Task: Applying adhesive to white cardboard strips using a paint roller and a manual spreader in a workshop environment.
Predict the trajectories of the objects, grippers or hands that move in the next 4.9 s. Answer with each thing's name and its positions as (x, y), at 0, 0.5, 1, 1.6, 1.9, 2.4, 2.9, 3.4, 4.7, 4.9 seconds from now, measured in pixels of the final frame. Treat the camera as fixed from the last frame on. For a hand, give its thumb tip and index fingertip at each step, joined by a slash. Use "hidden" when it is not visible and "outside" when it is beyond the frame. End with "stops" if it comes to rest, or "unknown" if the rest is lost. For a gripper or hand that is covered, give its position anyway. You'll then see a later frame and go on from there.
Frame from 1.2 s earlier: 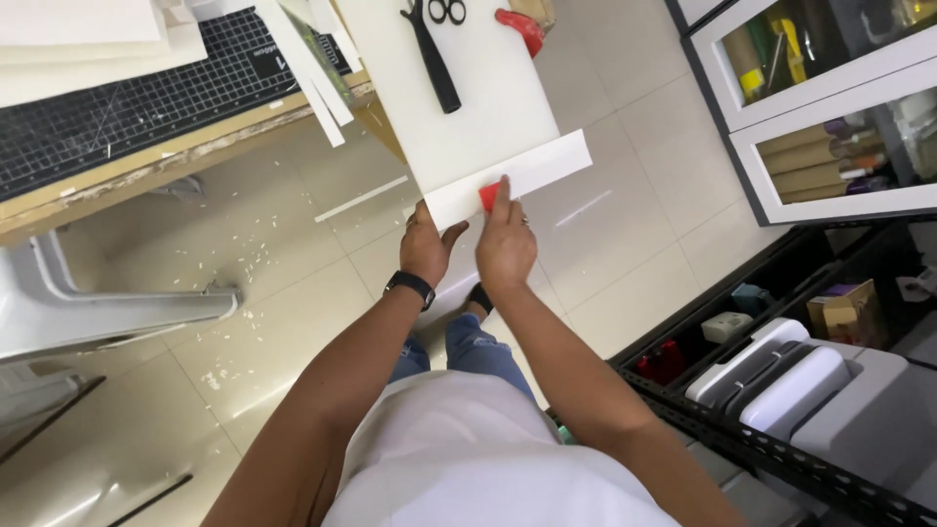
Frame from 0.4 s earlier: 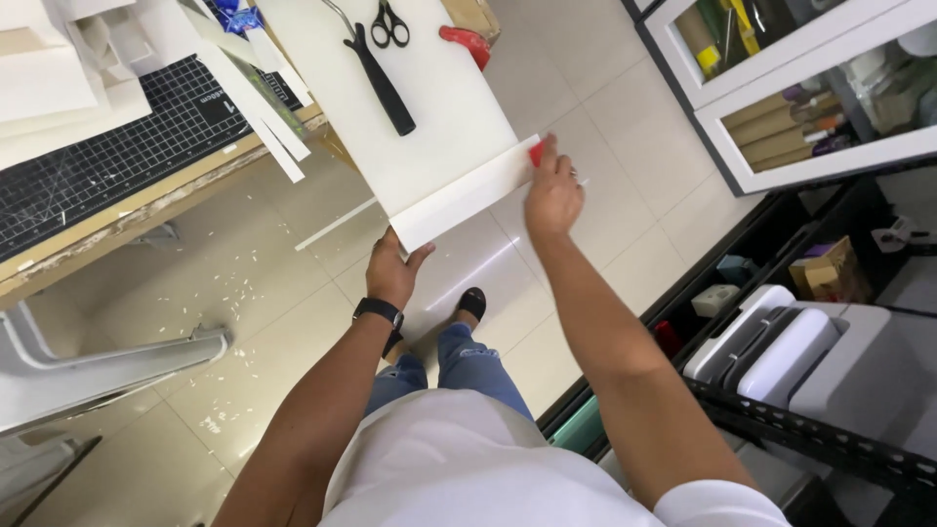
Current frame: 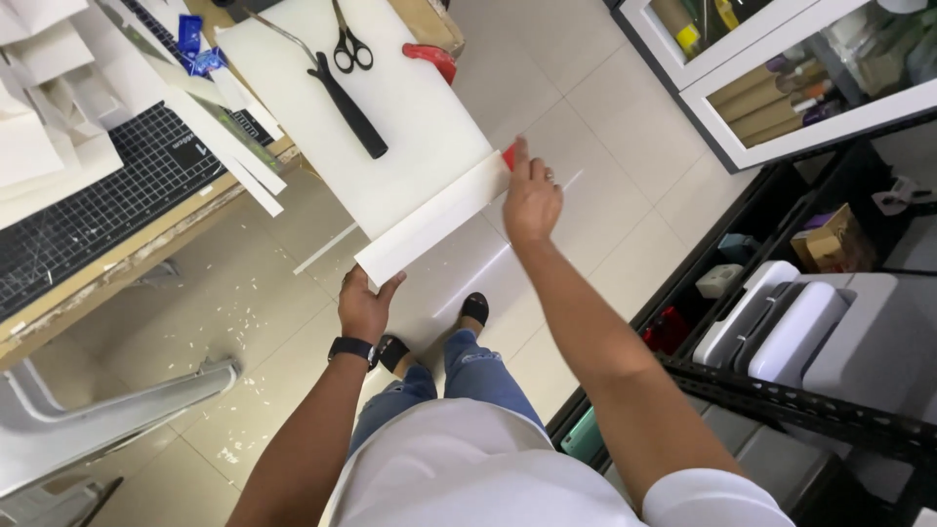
small red plastic spreader: (509, 157) (473, 188) (527, 159) (489, 187) (400, 239) (446, 206) (500, 177) (431, 218) (442, 214) (388, 255)
wide white cardboard strip: (433, 220) (436, 218) (433, 221) (434, 220) (437, 212) (433, 222) (432, 221) (434, 219) (448, 206) (451, 207)
left hand: (401, 275)/(373, 265) (401, 275)/(372, 268) (397, 280)/(369, 271) (401, 276)/(372, 270) (402, 274)/(375, 269) (404, 273)/(372, 265) (403, 276)/(369, 267) (402, 274)/(371, 268) (415, 262)/(379, 254) (407, 266)/(379, 258)
right hand: (522, 183)/(522, 144) (489, 214)/(476, 178) (540, 182)/(535, 147) (503, 207)/(501, 173) (431, 256)/(418, 223) (467, 232)/(462, 207) (513, 199)/(516, 165) (453, 243)/(446, 219) (458, 236)/(453, 197) (408, 275)/(398, 237)

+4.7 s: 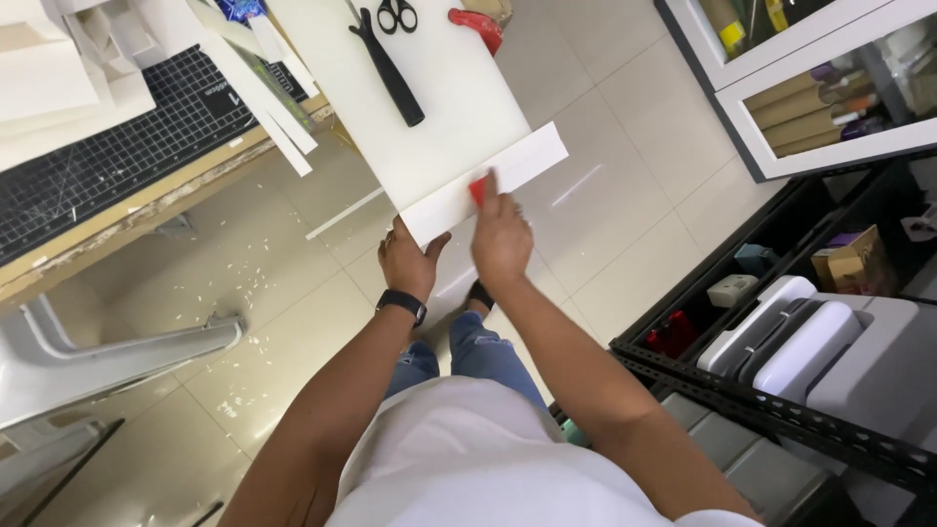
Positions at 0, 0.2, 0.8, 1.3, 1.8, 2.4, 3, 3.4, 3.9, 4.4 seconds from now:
small red plastic spreader: (479, 190) (420, 226) (426, 221) (415, 226) (442, 217) (537, 143) (523, 148) (556, 151) (534, 164) (472, 151)
wide white cardboard strip: (483, 183) (485, 185) (486, 182) (472, 193) (468, 199) (470, 199) (472, 197) (491, 186) (485, 189) (482, 192)
left hand: (444, 237)/(407, 225) (433, 240)/(406, 229) (430, 249)/(409, 228) (427, 246)/(413, 233) (433, 254)/(409, 239) (438, 250)/(411, 240) (442, 244)/(414, 227) (461, 233)/(429, 218) (453, 237)/(427, 225) (451, 252)/(438, 233)
right hand: (492, 215)/(493, 174) (437, 248)/(432, 208) (444, 243)/(439, 203) (434, 248)/(420, 210) (466, 237)/(449, 199) (553, 145)/(537, 127) (537, 147)/(515, 134) (562, 165)/(567, 129) (536, 182)/(547, 141) (478, 167)/(480, 121)

